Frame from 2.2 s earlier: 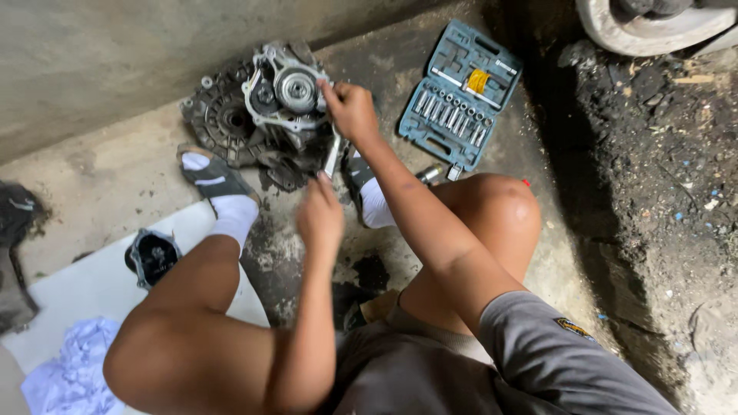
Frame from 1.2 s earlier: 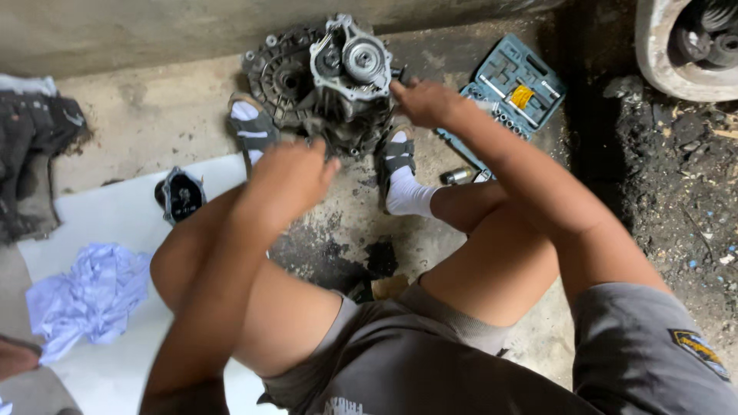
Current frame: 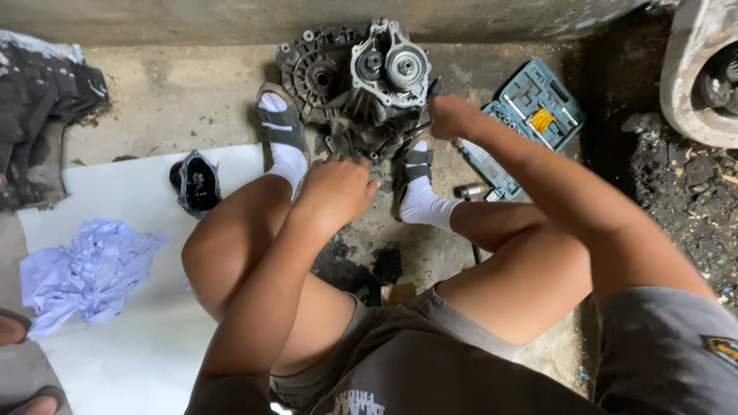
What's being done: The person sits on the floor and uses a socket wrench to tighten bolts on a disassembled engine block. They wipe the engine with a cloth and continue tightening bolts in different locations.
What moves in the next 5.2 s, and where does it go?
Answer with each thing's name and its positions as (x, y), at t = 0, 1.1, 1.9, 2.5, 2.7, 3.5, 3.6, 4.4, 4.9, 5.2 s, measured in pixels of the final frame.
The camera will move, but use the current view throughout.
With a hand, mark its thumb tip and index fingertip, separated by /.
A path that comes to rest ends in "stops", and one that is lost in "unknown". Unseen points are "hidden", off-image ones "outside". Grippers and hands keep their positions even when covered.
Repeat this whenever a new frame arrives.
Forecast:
silver ratchet socket wrench: (470, 152) (440, 157) (439, 133) (477, 103) (491, 92) (441, 167) (469, 177) (474, 86) (465, 121) (460, 141)
left hand: (374, 184)/(356, 174) (384, 219)/(381, 200) (397, 228)/(382, 211) (391, 234)/(376, 215) (391, 233)/(376, 214) (387, 239)/(378, 216) (384, 242)/(377, 216) (386, 241)/(378, 213) (380, 232)/(379, 213) (378, 230)/(378, 213)
right hand: (439, 128)/(442, 126) (427, 129)/(429, 135) (450, 142)/(450, 140) (437, 143)/(438, 136) (441, 137)/(444, 131) (428, 130)/(439, 137) (425, 138)/(437, 141) (443, 143)/(454, 137) (436, 141)/(449, 141) (425, 127)/(440, 134)

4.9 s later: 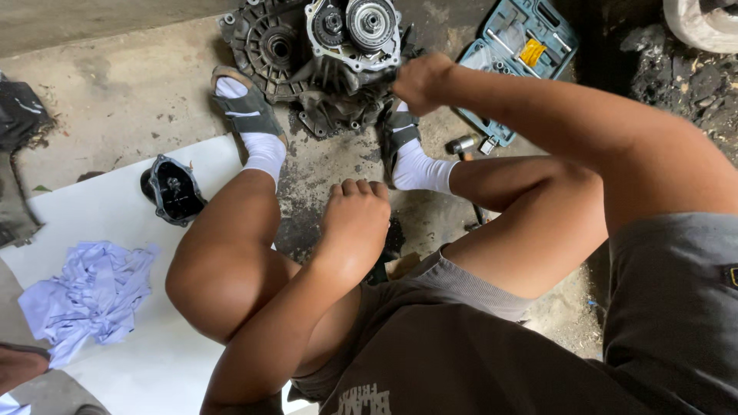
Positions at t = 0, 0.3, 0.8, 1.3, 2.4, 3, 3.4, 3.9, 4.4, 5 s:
silver ratchet socket wrench: (446, 67) (443, 92) (466, 33) (455, 29) (471, 27) (470, 30) (472, 56) (485, 53) (471, 49) (462, 80)
left hand: (372, 213)/(367, 192) (368, 211)/(365, 193) (397, 243)/(395, 218) (392, 236)/(390, 211) (389, 237)/(388, 207) (390, 232)/(388, 207) (391, 232)/(391, 200) (395, 91)/(401, 97) (395, 49)/(404, 42) (395, 62)/(403, 57)
right hand: (416, 96)/(431, 93) (402, 82)/(420, 87) (415, 84)/(434, 82) (423, 95)/(440, 87) (410, 109)/(423, 85) (420, 92)/(414, 71) (404, 89)/(416, 76) (397, 105)/(393, 65) (405, 92)/(405, 83) (393, 104)/(382, 69)

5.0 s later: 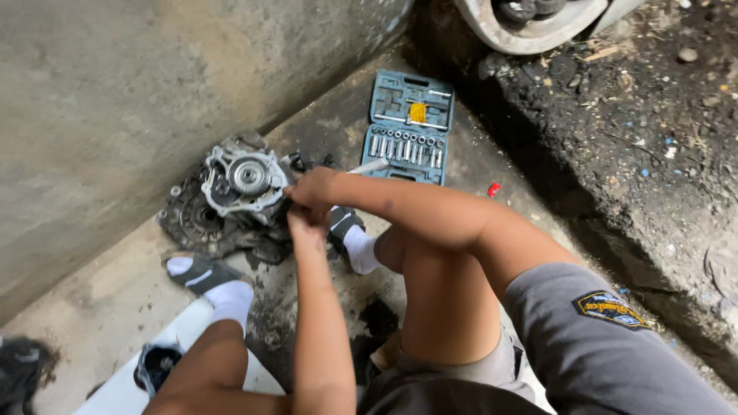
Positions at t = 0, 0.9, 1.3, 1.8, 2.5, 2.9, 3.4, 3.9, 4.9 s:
silver ratchet socket wrench: (360, 169) (341, 159) (356, 178) (323, 139) (331, 139) (346, 220) (338, 149) (331, 144) (341, 155)
left hand: (297, 185)/(304, 177) (308, 204)/(300, 197) (306, 202)/(303, 200) (308, 198)/(304, 197) (311, 190)/(307, 191) (309, 192)/(307, 196) (307, 193)/(302, 193) stops
right hand: (314, 214)/(294, 193) (304, 205)/(296, 197) (310, 208)/(306, 201) (306, 199)/(305, 195) (310, 193)/(302, 183) (314, 206)/(313, 190) (308, 202)/(303, 186) (310, 207)/(303, 191) (309, 201)/(298, 190)

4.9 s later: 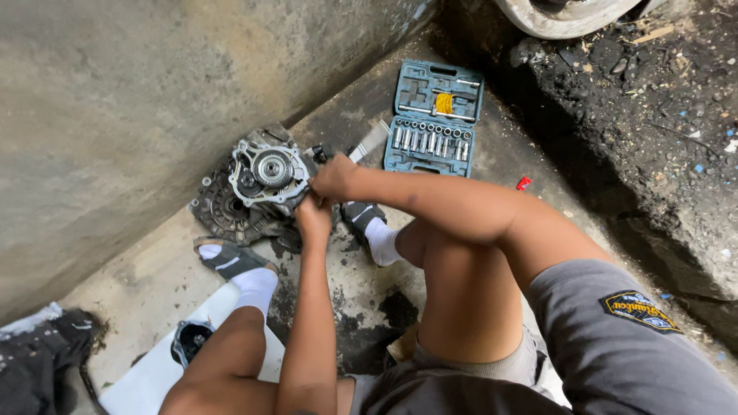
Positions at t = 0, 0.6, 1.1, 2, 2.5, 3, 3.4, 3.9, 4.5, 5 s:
silver ratchet socket wrench: (363, 148) (369, 143) (374, 139) (354, 125) (338, 165) (340, 165) (338, 168) (338, 119) (357, 125) (371, 179)
left hand: (328, 191)/(324, 189) (329, 188)/(325, 181) (341, 176)/(337, 178) (342, 173)/(341, 172) (344, 175)/(339, 169) (341, 176)/(336, 172) (337, 177)/(336, 173) stops
right hand: (331, 193)/(320, 182) (334, 192)/(325, 180) (343, 178)/(343, 160) (346, 172)/(337, 163) (353, 178)/(332, 161) (341, 183)/(343, 167) (354, 174)/(340, 164) (348, 166)/(334, 164) (349, 163)/(336, 159) (354, 176)/(346, 165)

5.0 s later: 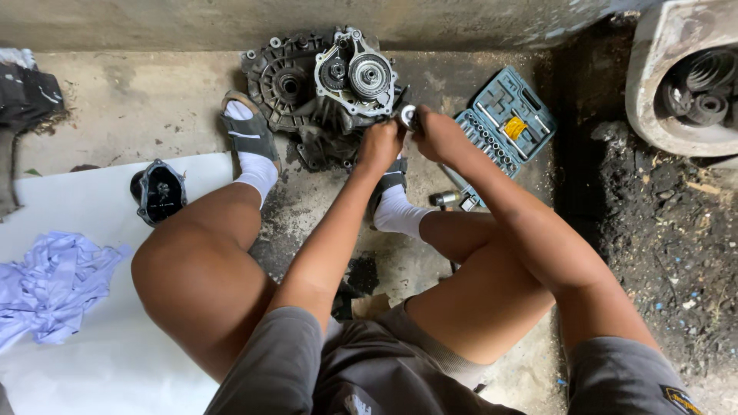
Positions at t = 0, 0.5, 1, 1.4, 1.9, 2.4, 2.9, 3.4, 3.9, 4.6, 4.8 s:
silver ratchet socket wrench: (432, 150) (414, 118) (446, 83) (456, 104) (458, 117) (460, 129) (462, 126) (463, 126) (463, 120) (463, 113) (463, 122)
white cloth rag: hidden hidden hidden hidden hidden hidden hidden hidden (79, 270) outside (167, 80)
left hand: (408, 123)/(402, 127) (406, 128)/(403, 124) (411, 124)/(400, 130) (383, 215)/(362, 185) (142, 200)/(128, 203) (105, 196)/(127, 196) (123, 215)/(138, 212) (99, 221)/(109, 215) (47, 241)/(39, 222) outside (136, 56)/(122, 25)
right hand: (420, 138)/(418, 123) (407, 128)/(417, 121) (418, 131)/(401, 115) (417, 131)/(407, 111) (411, 140)/(405, 120) (420, 155)/(407, 133) (420, 152)/(410, 131) (418, 149)/(412, 131) (419, 138)/(409, 118) (411, 126)/(413, 103) (402, 129)/(407, 105)

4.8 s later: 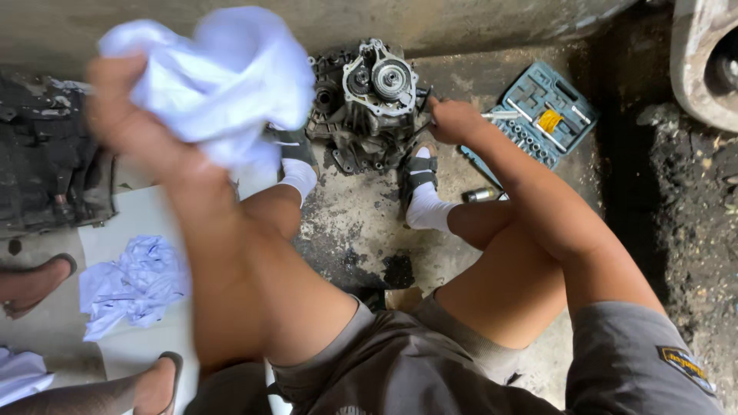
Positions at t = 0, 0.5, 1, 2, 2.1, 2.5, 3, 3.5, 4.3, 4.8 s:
silver ratchet socket wrench: (489, 115) (484, 124) (481, 125) (425, 50) (431, 50) (417, 57) (374, 83) hidden hidden (382, 93)
white cloth rag: (219, 86) (420, 154) (346, 174) (395, 94) (385, 92) (374, 95) (405, 143) (376, 103) (393, 141) (396, 142)
left hand: (197, 69)/(188, 48) (419, 138)/(430, 132) (357, 166)/(361, 179) (418, 86)/(434, 84) (405, 83)/(412, 85) (361, 77)/(375, 115) (369, 104)/(382, 105) (366, 109)/(399, 102) (387, 119)/(403, 127) (382, 112)/(394, 131)
right hand: (428, 127)/(433, 104) (421, 141)/(419, 100) (435, 138)/(441, 119) (414, 116)/(417, 75) (411, 123)/(410, 81) (402, 140)/(388, 125) (434, 168)/(444, 169) (376, 166)/(380, 124) (390, 160)/(405, 118) (429, 133)/(426, 114)

